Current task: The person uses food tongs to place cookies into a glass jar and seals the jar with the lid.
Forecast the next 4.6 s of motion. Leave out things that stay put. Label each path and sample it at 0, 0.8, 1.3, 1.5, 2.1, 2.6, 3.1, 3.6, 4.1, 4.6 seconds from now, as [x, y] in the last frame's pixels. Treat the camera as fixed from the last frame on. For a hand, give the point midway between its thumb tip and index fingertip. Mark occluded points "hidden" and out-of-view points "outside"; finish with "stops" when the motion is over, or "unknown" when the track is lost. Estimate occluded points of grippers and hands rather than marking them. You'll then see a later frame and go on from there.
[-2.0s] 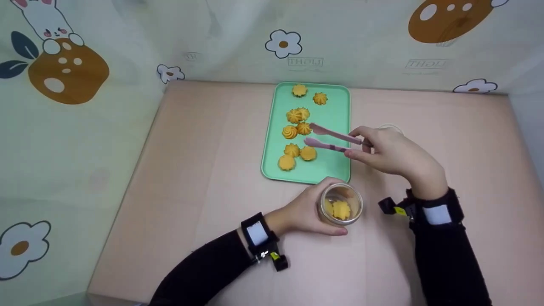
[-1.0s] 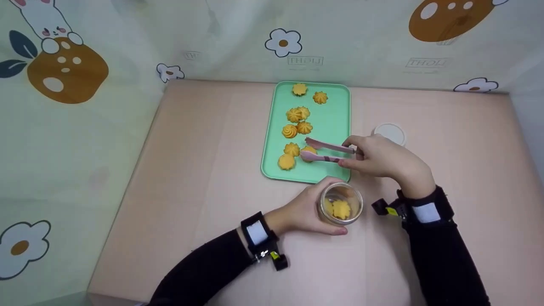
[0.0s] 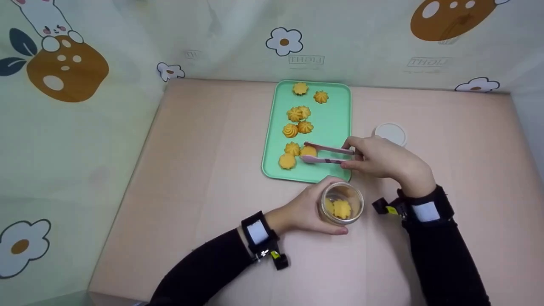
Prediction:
pink food tongs: [332, 155] [340, 156] [347, 150] [357, 149] [393, 172] [392, 185] [391, 192] [382, 199] stops
yellow flower-shaped cookie: [309, 152] [315, 153] [320, 147] [328, 144] [351, 164] [349, 179] [347, 187] [342, 197] [339, 200] [341, 204]
right hand: [339, 163] [347, 162] [355, 159] [366, 159] [404, 182] [403, 195] [404, 202] [395, 208] stops

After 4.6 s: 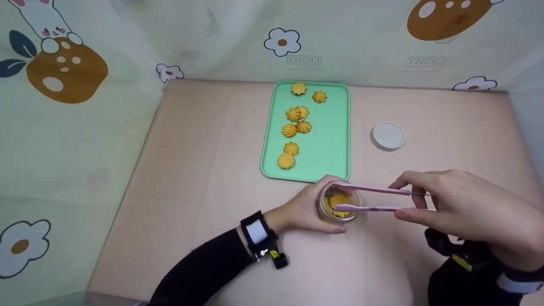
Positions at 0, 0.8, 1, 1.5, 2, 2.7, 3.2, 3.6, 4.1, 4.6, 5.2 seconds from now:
pink food tongs: [378, 199] [370, 158] [361, 140] [334, 123] [324, 131] [323, 133] [326, 137] [338, 130] [323, 131] [318, 133] [322, 136]
right hand: [391, 207] [382, 170] [371, 153] [339, 134] [329, 141] [329, 144] [332, 147] [342, 141] [331, 141] [325, 144] [330, 146]

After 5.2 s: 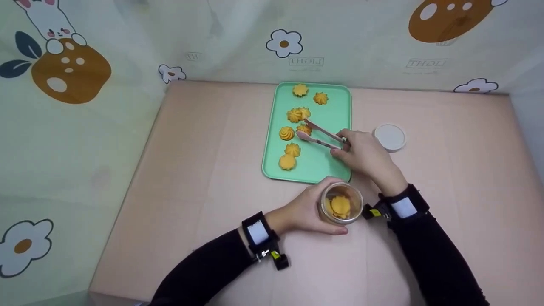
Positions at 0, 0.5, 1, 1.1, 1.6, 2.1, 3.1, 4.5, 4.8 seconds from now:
pink food tongs: [323, 137] [330, 133] [337, 130] [339, 129] [357, 127] [392, 169] [389, 199] [368, 143] [352, 129]
yellow flower-shaped cookie: [303, 131] [308, 128] [312, 126] [314, 124] [323, 121] [342, 168] [341, 202] stops
right hand: [331, 147] [339, 146] [345, 144] [347, 143] [364, 141] [401, 183] [400, 209] [379, 160] [359, 139]

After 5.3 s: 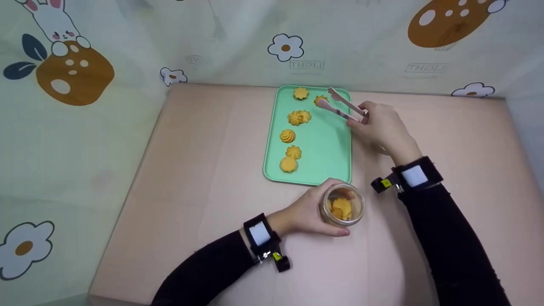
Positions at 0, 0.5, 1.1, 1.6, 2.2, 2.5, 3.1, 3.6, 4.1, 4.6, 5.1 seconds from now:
pink food tongs: [343, 108] [338, 106] [338, 107] [345, 121] [350, 140] [351, 135] [345, 137] [340, 140] stops
yellow flower-shaped cookie: [320, 101] [320, 101] [321, 101] [326, 113] [329, 134] [323, 135] [323, 135] [323, 135] [322, 132] [319, 133] [316, 136]
right hand: [349, 119] [342, 116] [343, 119] [350, 132] [358, 151] [358, 148] [352, 148] [347, 150] [347, 148] [347, 153] [346, 153]

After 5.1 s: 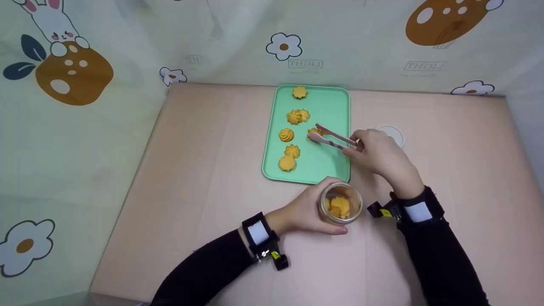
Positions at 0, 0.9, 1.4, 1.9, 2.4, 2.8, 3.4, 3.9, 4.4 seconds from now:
pink food tongs: [336, 139] [350, 143] [344, 147] [343, 146] [346, 143] [347, 142] [340, 148] stops
yellow flower-shaped cookie: [314, 134] [327, 143] [327, 143] [327, 142] [325, 141] [319, 143] stops
right hand: [344, 152] [358, 153] [351, 156] [351, 160] [352, 156] [355, 154] [350, 158] [350, 158] [353, 154]

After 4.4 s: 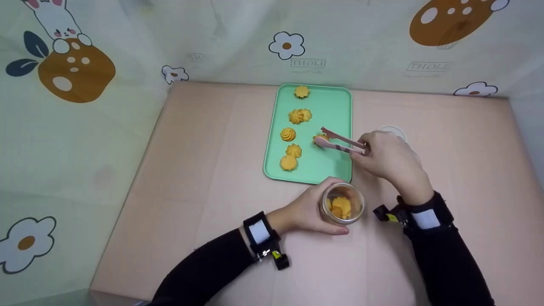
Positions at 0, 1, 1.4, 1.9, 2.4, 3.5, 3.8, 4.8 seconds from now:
pink food tongs: [342, 144] [344, 154] [333, 163] [340, 161] [366, 155] [378, 202] [380, 198] [339, 120]
yellow flower-shaped cookie: [320, 139] [310, 160] [312, 161] [317, 159] [330, 149] [340, 202] stops
right hand: [355, 154] [353, 162] [342, 172] [350, 171] [379, 169] [393, 211] [396, 207] [343, 132]

